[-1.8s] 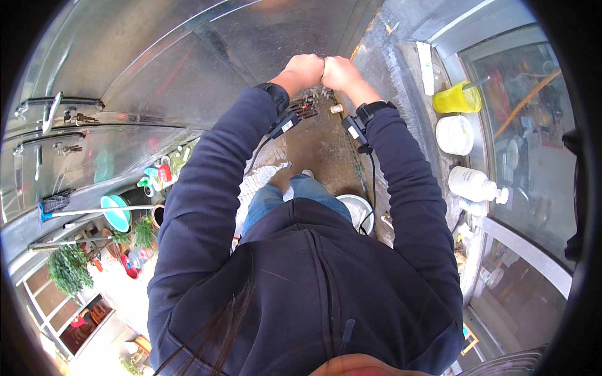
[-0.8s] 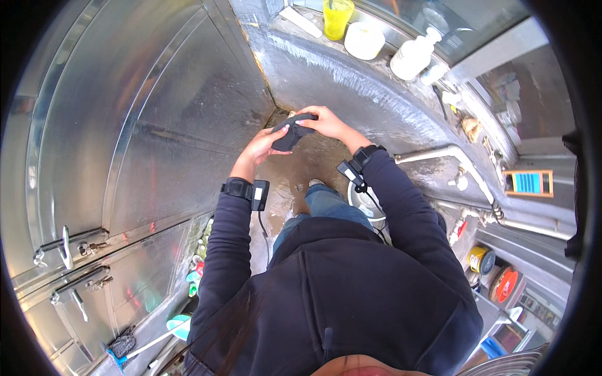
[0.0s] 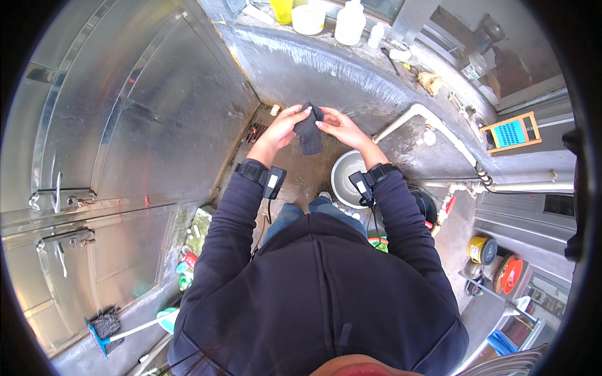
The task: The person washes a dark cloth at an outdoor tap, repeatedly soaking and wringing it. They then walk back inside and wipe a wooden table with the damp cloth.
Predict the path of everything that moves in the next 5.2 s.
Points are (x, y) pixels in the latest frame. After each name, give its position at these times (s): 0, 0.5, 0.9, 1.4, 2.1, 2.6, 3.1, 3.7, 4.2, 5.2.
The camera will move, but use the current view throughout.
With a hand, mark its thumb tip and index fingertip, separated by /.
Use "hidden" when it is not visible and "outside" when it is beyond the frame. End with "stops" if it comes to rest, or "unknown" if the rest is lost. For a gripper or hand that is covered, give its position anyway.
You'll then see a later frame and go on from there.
dark cloth: (309, 129) (360, 114) (346, 110) (348, 40) (351, 23) (351, 30) (330, 77) (339, 99) (331, 114) (317, 141)
left hand: (306, 108)/(312, 108) (325, 104)/(317, 107) (324, 84)/(341, 89) (328, 20)/(343, 23) (333, 6)/(350, 8) (332, 12)/(349, 14) (320, 59)/(339, 60) (320, 85)/(341, 89) (314, 101)/(331, 103) (317, 126)/(327, 132)
right hand: (321, 123)/(321, 110) (356, 105)/(358, 99) (359, 105)/(355, 97) (377, 32)/(373, 4) (380, 18)/outside (377, 20)/(357, 3) (332, 73)/(334, 52) (329, 123)/(331, 98) (324, 131)/(326, 111) (323, 127)/(323, 129)

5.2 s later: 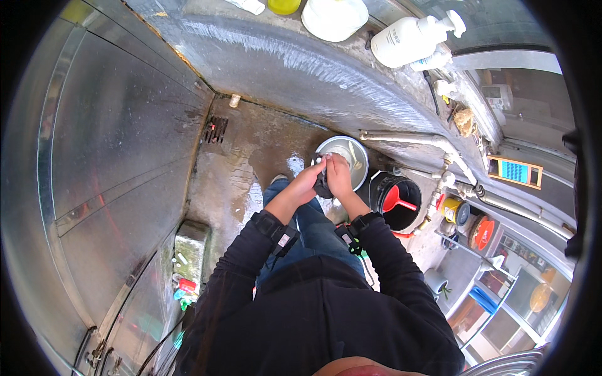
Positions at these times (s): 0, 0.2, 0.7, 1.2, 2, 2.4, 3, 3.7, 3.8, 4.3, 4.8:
dark cloth: (322, 177) (318, 157) (315, 167) (337, 196) (369, 195) (382, 195) (381, 196) (386, 181) (390, 180) (400, 175) (404, 173)
white tap knob: (448, 179) (448, 179) (448, 179) (448, 179) (448, 179) (448, 179) (448, 179) (448, 179) (448, 179) (441, 171) (438, 169)
left hand: (321, 158)/(333, 163) (309, 146)/(322, 150) (300, 152)/(303, 146) (334, 158)/(344, 168) (371, 168)/(372, 174) (389, 186)/(382, 175) (393, 167)/(388, 175) (393, 174)/(392, 169) (396, 171)/(395, 168) (405, 167)/(404, 164) (409, 163)/(409, 158)
right hand: (328, 157)/(324, 155) (312, 169)/(311, 151) (359, 158)/(349, 150) (339, 172)/(335, 159) (375, 184)/(381, 168) (401, 172)/(393, 162) (397, 186)/(395, 180) (429, 181)/(433, 178) (436, 174)/(447, 174) (431, 170)/(441, 170) (431, 173)/(439, 168)

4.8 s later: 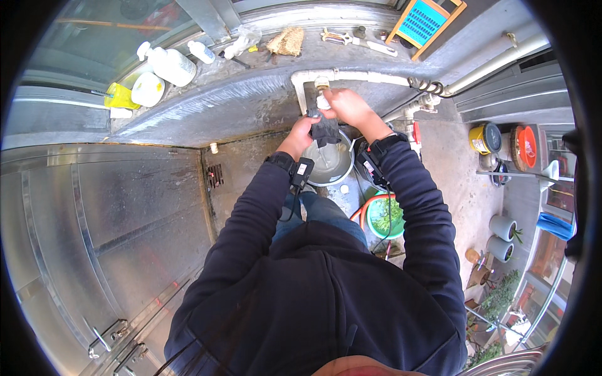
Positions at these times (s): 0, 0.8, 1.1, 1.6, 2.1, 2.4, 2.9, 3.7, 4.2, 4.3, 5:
dark cloth: (325, 129) (321, 133) (312, 135) (317, 133) (322, 133) (317, 133) (320, 122) (326, 123) (319, 123) (320, 122) (323, 129)
left hand: (319, 117)/(321, 112) (311, 110)/(320, 114) (306, 121)/(311, 120) (315, 122)/(312, 116) (315, 109)/(322, 109) (315, 113)/(320, 115) (298, 118)/(291, 115) (300, 109)/(303, 108) (312, 118)/(312, 114) (311, 116)/(312, 115) (332, 130)/(333, 120)
right hand: (322, 111)/(331, 100) (319, 117)/(322, 115) (307, 114)/(304, 110) (329, 104)/(319, 107) (326, 114)/(326, 111) (323, 112)/(321, 118) (346, 103)/(336, 109) (354, 113)/(349, 115) (326, 111)/(323, 108) (326, 111)/(324, 108) (320, 118)/(318, 113)

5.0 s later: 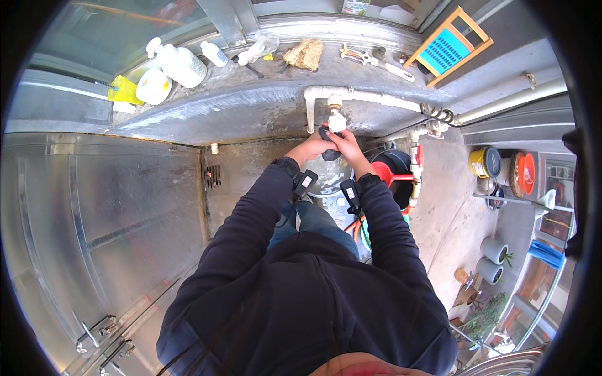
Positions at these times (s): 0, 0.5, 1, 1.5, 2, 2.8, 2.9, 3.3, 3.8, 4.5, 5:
dark cloth: (329, 145) (330, 136) (323, 129) (288, 144) (179, 159) (137, 179) (134, 180) (142, 175) (261, 144) (325, 141) (323, 149)
left hand: (338, 147)/(340, 137) (323, 117)/(337, 122) (329, 135)/(330, 128) (298, 146)/(299, 136) (183, 158)/(185, 152) (141, 176)/(139, 178) (139, 177)/(137, 179) (146, 169)/(146, 169) (262, 138)/(268, 137) (308, 124)/(303, 125) (319, 133)/(306, 119)
right hand: (327, 134)/(325, 128) (330, 133)/(333, 126) (335, 128)/(334, 124) (292, 126)/(282, 131) (272, 126)/(268, 131) (339, 140)/(333, 149) (340, 141)/(334, 150) (339, 139)/(333, 146) (340, 132)/(334, 128) (344, 136)/(344, 131) (343, 125)/(335, 126)

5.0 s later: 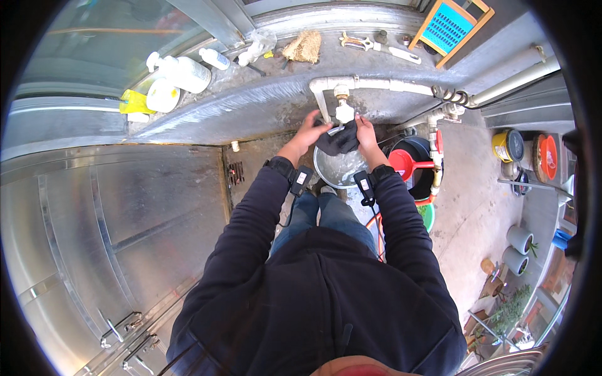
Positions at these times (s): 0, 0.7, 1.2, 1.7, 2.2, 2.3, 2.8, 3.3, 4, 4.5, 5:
dark cloth: (338, 140) (338, 131) (332, 132) (340, 127) (338, 128) (338, 131) (341, 129) (313, 131) (187, 159) (169, 168) (183, 152)
left hand: (331, 124)/(318, 111) (352, 137)/(350, 114) (319, 129)/(308, 126) (336, 119)/(337, 113) (341, 143)/(329, 112) (339, 147)/(329, 106) (349, 142)/(351, 127) (321, 142)/(316, 126) (187, 171)/(175, 152) (166, 175)/(162, 167) (179, 157)/(176, 152)
right hand: (357, 114)/(349, 116) (351, 115)/(340, 117) (339, 119)/(334, 118) (349, 119)/(347, 121) (342, 121)/(343, 116) (336, 124)/(337, 120) (343, 123)/(341, 120) (323, 133)/(321, 123) (190, 161)/(192, 161) (171, 182)/(168, 175) (183, 162)/(183, 157)

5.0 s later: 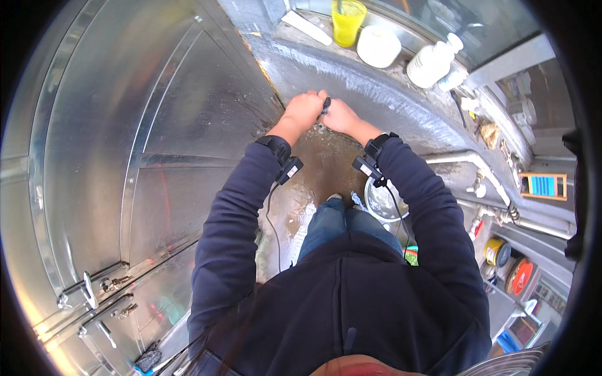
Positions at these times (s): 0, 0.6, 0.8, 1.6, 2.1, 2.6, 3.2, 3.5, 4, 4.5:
dark cloth: (325, 106) (373, 131) (404, 155) (445, 186) (437, 188) (440, 178) (436, 191) (439, 185) (437, 196) (436, 192)
left hand: (315, 107)/(317, 99) (365, 141)/(381, 119) (395, 158)/(400, 153) (450, 173)/(447, 170) (454, 176)/(455, 173) (450, 160)/(446, 160) (446, 183)/(439, 172) (445, 178)/(443, 174) (448, 177)/(446, 181) (448, 183)/(448, 181)
right hand: (318, 115)/(318, 110) (367, 144)/(374, 128) (396, 165)/(402, 156) (452, 191)/(454, 190) (456, 183)/(450, 179) (439, 184)/(438, 182) (445, 177)/(442, 175) (447, 180)/(446, 176) (451, 181)/(447, 180) (454, 184)/(448, 183)

